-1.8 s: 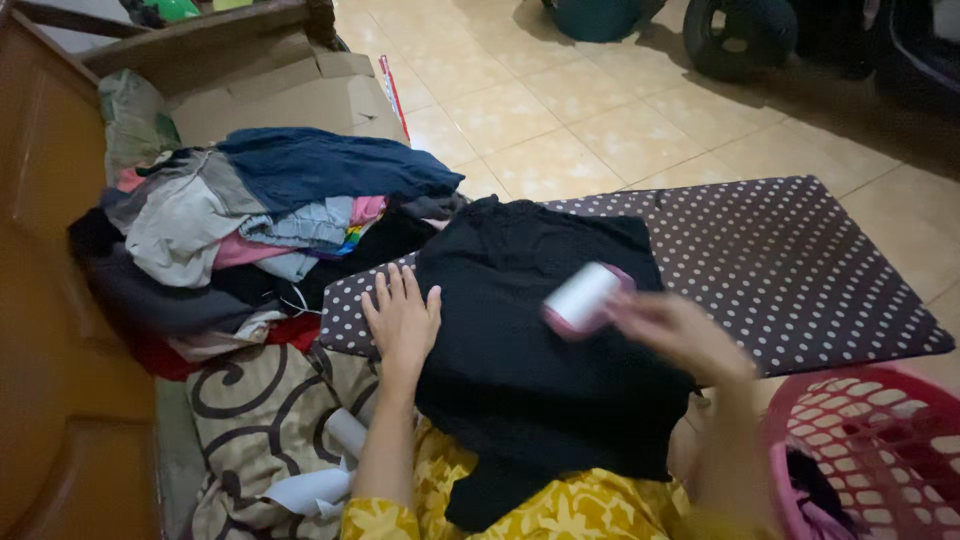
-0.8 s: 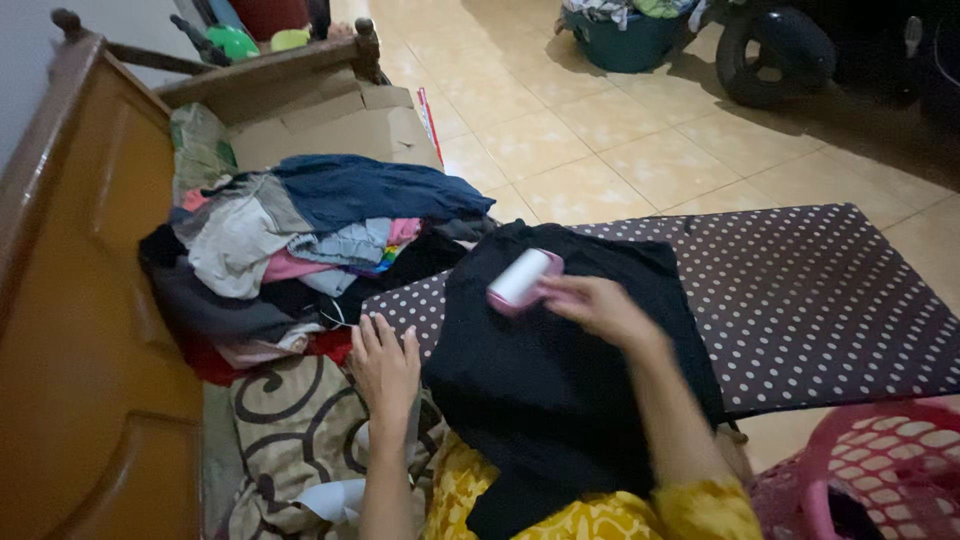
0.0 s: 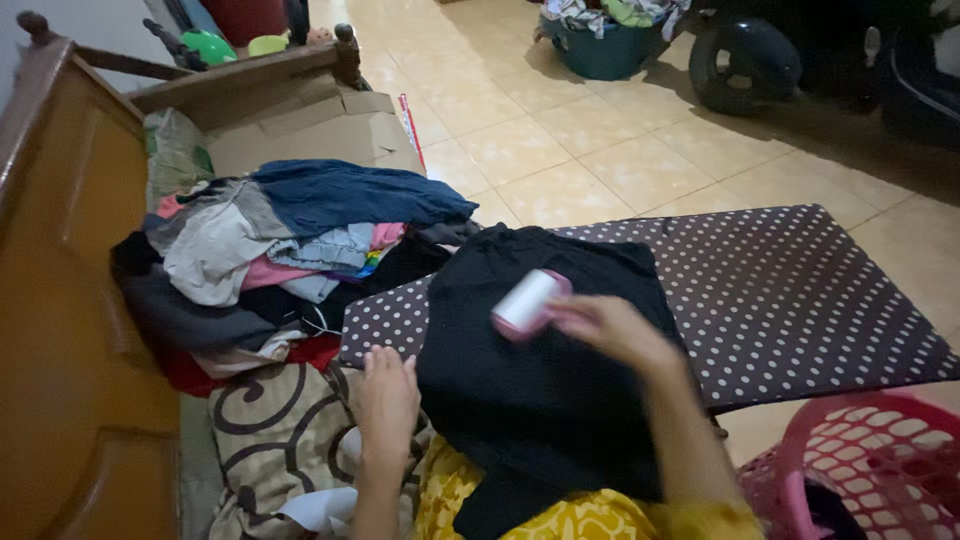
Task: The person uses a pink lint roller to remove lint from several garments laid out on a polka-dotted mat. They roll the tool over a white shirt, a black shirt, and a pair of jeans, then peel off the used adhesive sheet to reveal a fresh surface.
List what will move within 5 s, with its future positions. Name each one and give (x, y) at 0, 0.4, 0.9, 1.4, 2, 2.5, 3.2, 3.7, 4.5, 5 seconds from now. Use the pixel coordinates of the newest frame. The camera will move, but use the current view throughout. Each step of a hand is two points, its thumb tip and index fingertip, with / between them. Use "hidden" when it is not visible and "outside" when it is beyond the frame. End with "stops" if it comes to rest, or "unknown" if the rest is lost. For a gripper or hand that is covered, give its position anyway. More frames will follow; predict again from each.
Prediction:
pink lint roller: (534, 305) (550, 324) (518, 291) (637, 372) (490, 266) (681, 356) (669, 350) (552, 255) (537, 317) (635, 373)
left hand: (409, 359)/(389, 355) (396, 359)/(390, 373) (437, 364)/(426, 367) (432, 366)/(425, 369) (427, 368)/(422, 365) (429, 365)/(424, 362) (429, 369)/(425, 367) (426, 383)/(403, 362) (445, 333)/(440, 316) (439, 329)/(439, 328)
right hand: (562, 328)/(547, 301) (580, 343)/(564, 320) (541, 316)/(530, 290) (676, 388)/(666, 377) (509, 297)/(503, 272) (710, 378)/(714, 354) (702, 365)/(700, 352) (573, 282)/(577, 265) (571, 345)/(564, 319) (672, 390)/(663, 369)

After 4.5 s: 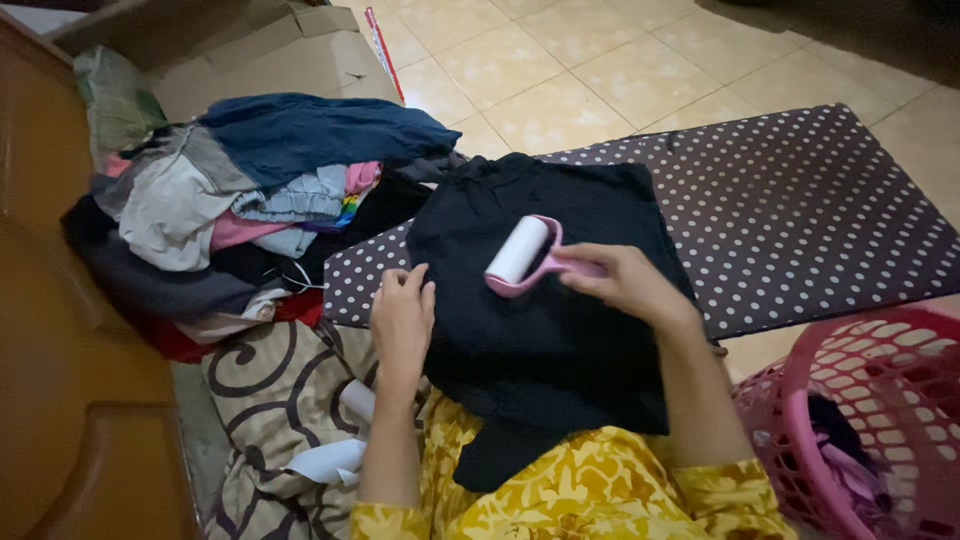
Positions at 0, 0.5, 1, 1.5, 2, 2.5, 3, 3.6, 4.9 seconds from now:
pink lint roller: (530, 256) (638, 309) (461, 233) (627, 300) (537, 277) (563, 279) (497, 321) (550, 323) (633, 294)
left hand: (431, 282)/(423, 264) (424, 277)/(424, 276) (403, 273)/(402, 276) (411, 269)/(412, 266) (452, 289)/(446, 275) (409, 322)/(401, 326) (480, 330)/(457, 292) (431, 362)/(412, 368) (402, 353)/(416, 329)
right hand: (568, 285)/(559, 256) (679, 326)/(668, 303) (492, 256)/(480, 229) (670, 324)/(657, 299) (574, 308)/(560, 273) (602, 302)/(585, 274) (547, 363)/(537, 317) (598, 341)/(573, 308) (681, 341)/(681, 306)

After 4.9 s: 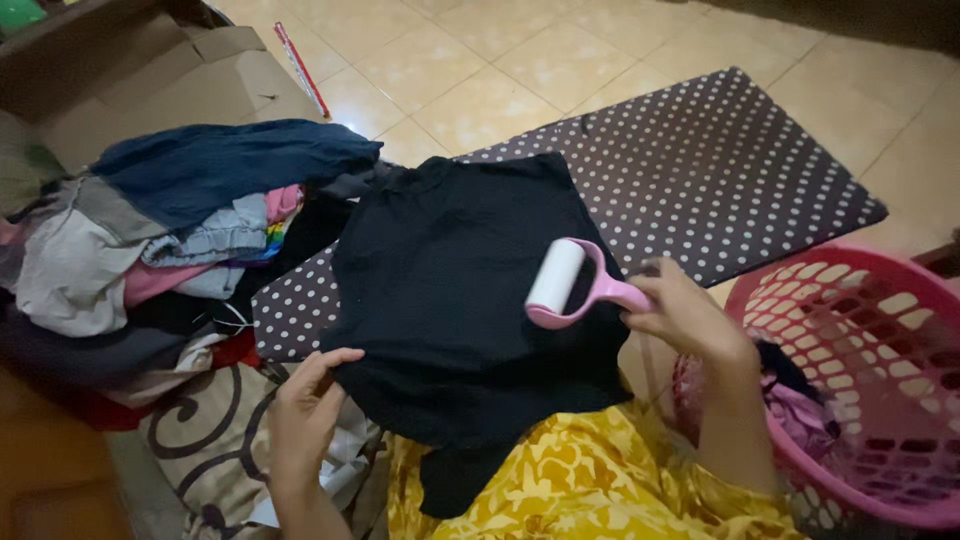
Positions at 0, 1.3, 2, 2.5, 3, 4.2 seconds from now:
pink lint roller: (573, 285) (671, 214) (708, 238) (407, 259) (540, 304) (491, 252)
black shirt: (473, 307) (504, 280) (509, 290) (507, 284) (484, 289) (489, 293)
left hand: (346, 383)/(357, 355) (389, 299)/(341, 266) (387, 295)/(384, 259) (367, 308)/(331, 283) (365, 314)/(337, 292) (361, 227)/(357, 221)
right hand: (624, 324)/(620, 290) (657, 260)/(663, 246) (723, 302)/(735, 264) (440, 281)/(431, 254) (578, 311)/(565, 292) (532, 273)/(522, 250)

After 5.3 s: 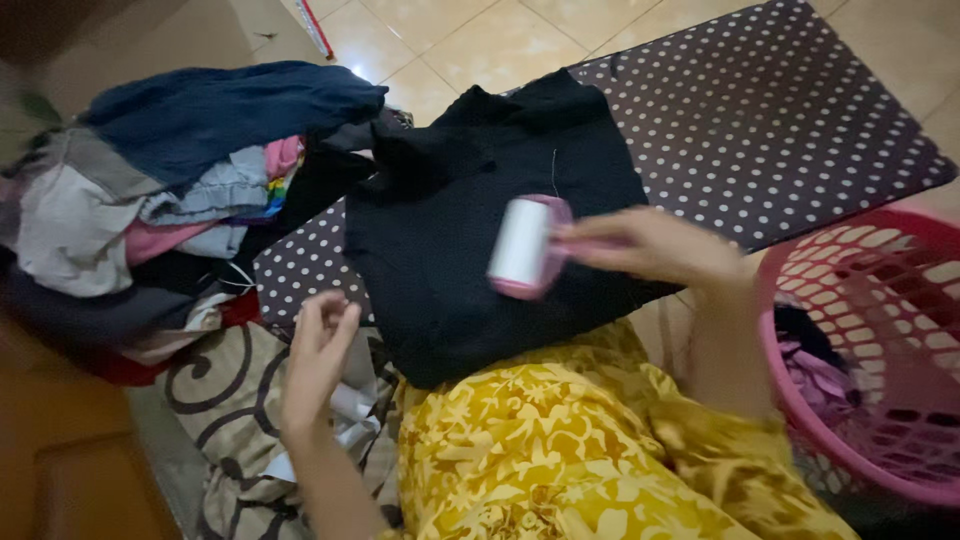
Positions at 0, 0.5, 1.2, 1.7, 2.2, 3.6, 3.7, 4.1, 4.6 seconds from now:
pink lint roller: (533, 245) (445, 202) (642, 255) (675, 170) (670, 230) (453, 179) (469, 188) (640, 233) (534, 150)
black shirt: (487, 228) (504, 230) (500, 227) (485, 223) (498, 272) (511, 275) (508, 275) (512, 273) (493, 276)
left hand: (354, 309)/(344, 297) (424, 369)/(396, 327) (428, 384)/(434, 357) (345, 328)/(354, 297) (366, 340)/(359, 319) (375, 237)/(352, 217) (373, 233)/(342, 215) (388, 221)/(365, 214) (357, 206)/(357, 204)
right hand: (578, 260)/(553, 237) (476, 219)/(456, 193) (689, 289)/(709, 246) (684, 244)/(689, 211) (716, 278)/(733, 220) (484, 205)/(489, 176) (500, 213)/(501, 184) (687, 251)/(687, 221) (562, 189)/(587, 127)

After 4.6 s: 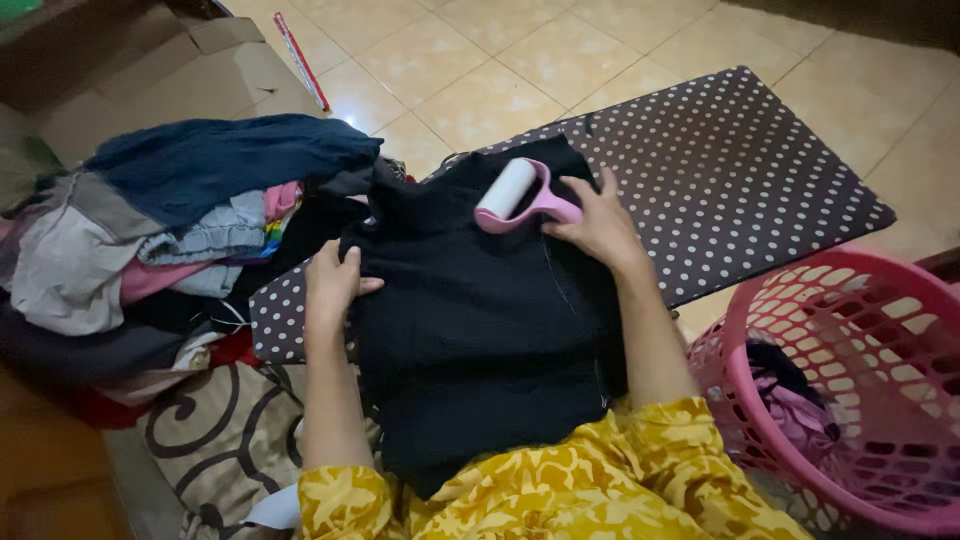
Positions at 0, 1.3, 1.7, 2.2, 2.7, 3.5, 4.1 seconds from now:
pink lint roller: (519, 197) (449, 275) (473, 271) (422, 259) (503, 256) (439, 258) (580, 251)
black shirt: (483, 312) (498, 248) (491, 252) (489, 246) (489, 252) (488, 245) (501, 246)
left hand: (356, 247)/(355, 245) (346, 316)/(327, 293) (354, 335)/(334, 313) (379, 342)/(356, 326) (371, 348)/(359, 341) (373, 346)/(363, 344) (425, 408)/(434, 404)
right hand: (545, 231)/(566, 178) (483, 275)/(470, 261) (509, 269)/(499, 253) (455, 257)/(454, 244) (539, 248)/(529, 235) (469, 251)/(466, 235) (628, 278)/(618, 257)

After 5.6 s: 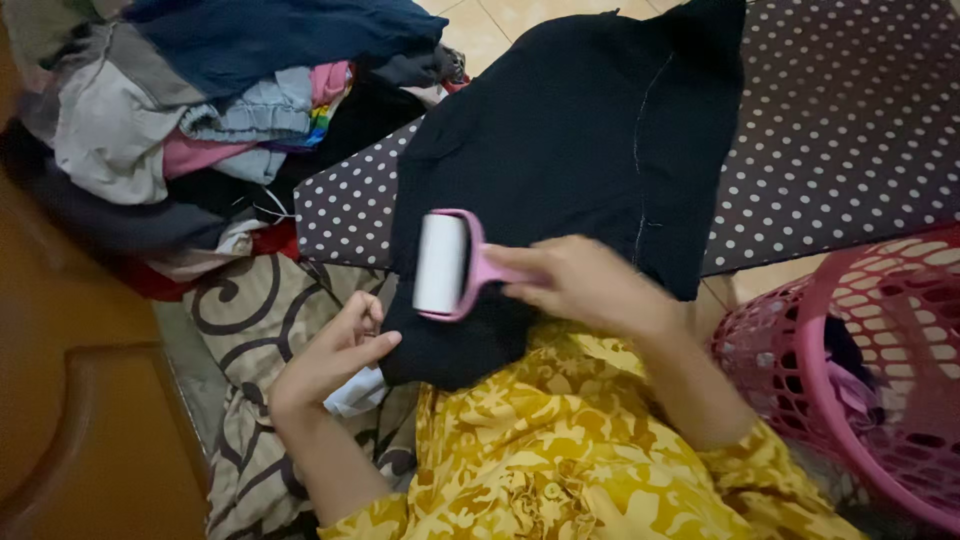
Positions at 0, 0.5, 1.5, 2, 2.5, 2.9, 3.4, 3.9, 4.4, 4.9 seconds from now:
pink lint roller: (456, 264) (538, 266) (597, 258) (502, 289) (501, 285) (553, 261) (482, 285) (593, 187) (589, 202) (593, 195)
left hand: (397, 337)/(380, 323) (452, 316)/(442, 325) (426, 275)/(421, 246) (430, 300)/(433, 242) (433, 302)/(434, 237) (400, 306)/(402, 238) (426, 291)/(434, 244) (412, 290)/(411, 246) (371, 262)/(370, 244) (404, 231)/(421, 193)
right hand: (510, 296)/(485, 249) (586, 294)/(583, 251) (652, 290)/(646, 249) (568, 318)/(533, 278) (580, 323)/(547, 278) (630, 303)/(595, 254) (568, 317)/(536, 271) (646, 248)/(645, 197) (624, 272)/(637, 224) (655, 249)/(652, 220)

